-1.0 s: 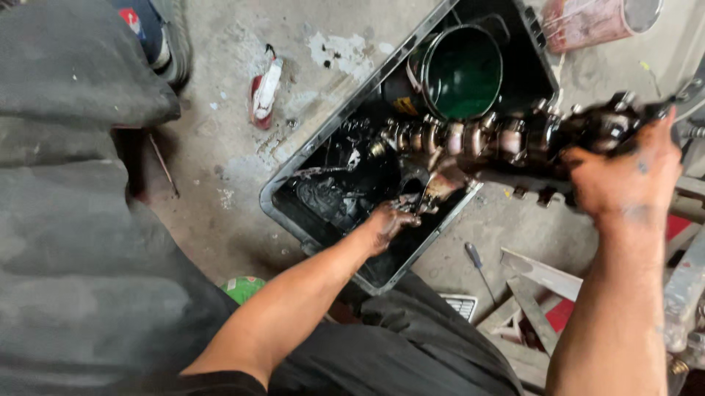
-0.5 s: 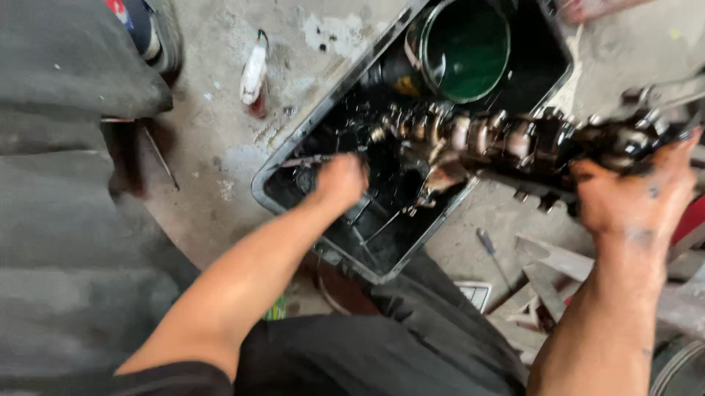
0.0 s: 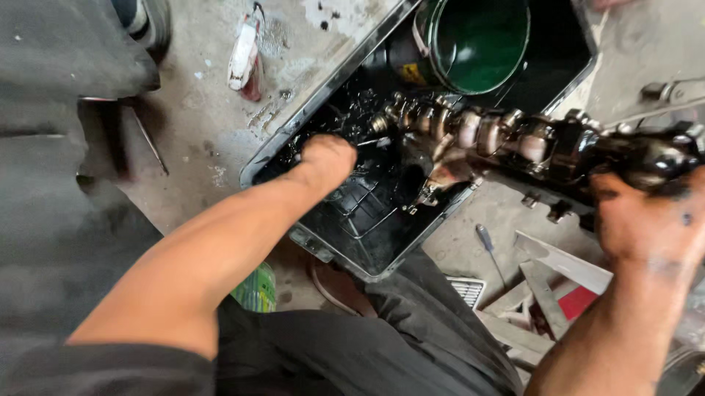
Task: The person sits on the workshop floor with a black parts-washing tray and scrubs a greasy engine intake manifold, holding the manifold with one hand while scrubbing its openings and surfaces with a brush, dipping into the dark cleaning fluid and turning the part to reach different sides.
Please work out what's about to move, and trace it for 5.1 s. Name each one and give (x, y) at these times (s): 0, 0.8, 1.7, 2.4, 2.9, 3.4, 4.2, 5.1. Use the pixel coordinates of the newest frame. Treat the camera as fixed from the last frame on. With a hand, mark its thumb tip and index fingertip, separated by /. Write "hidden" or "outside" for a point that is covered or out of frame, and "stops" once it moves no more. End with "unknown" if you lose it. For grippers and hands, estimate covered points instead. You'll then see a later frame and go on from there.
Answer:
greasy dark engine manifold: (545, 152) (504, 137) (509, 150) (510, 143) (505, 139) (496, 135) (514, 138) (510, 137)
thin scrubbing brush: (361, 144) (391, 196) (390, 203) (393, 201) (401, 194) (396, 199) (386, 206) (390, 207)
left hand: (335, 156)/(335, 151) (386, 206)/(384, 209) (384, 209)/(384, 209) (395, 205)/(396, 199) (399, 217)/(397, 211) (408, 197)/(410, 195) (386, 195)/(383, 195) (379, 205)/(375, 208)
right hand: (600, 185)/(619, 170) (558, 183)/(572, 169) (557, 186)/(582, 166) (554, 172)/(591, 146) (561, 166)/(591, 145) (537, 170)/(590, 147) (557, 172)/(603, 152) (558, 156)/(581, 145)

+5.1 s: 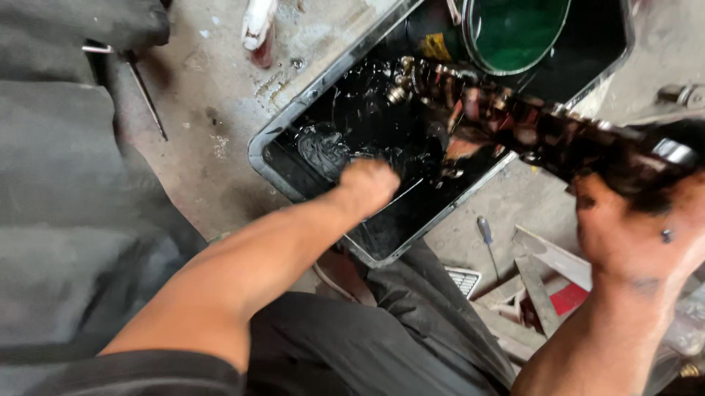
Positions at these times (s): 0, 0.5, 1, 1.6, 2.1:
thin scrubbing brush: (401, 195) (417, 174) (434, 151) hidden hidden
left hand: (385, 191)/(381, 194) (406, 184)/(401, 187) (440, 163)/(435, 157) (425, 172)/(428, 173) (428, 162)/(428, 159)
right hand: (597, 154)/(624, 145) (587, 170)/(600, 159) (628, 191)/(632, 183) (621, 200)/(635, 187) unknown

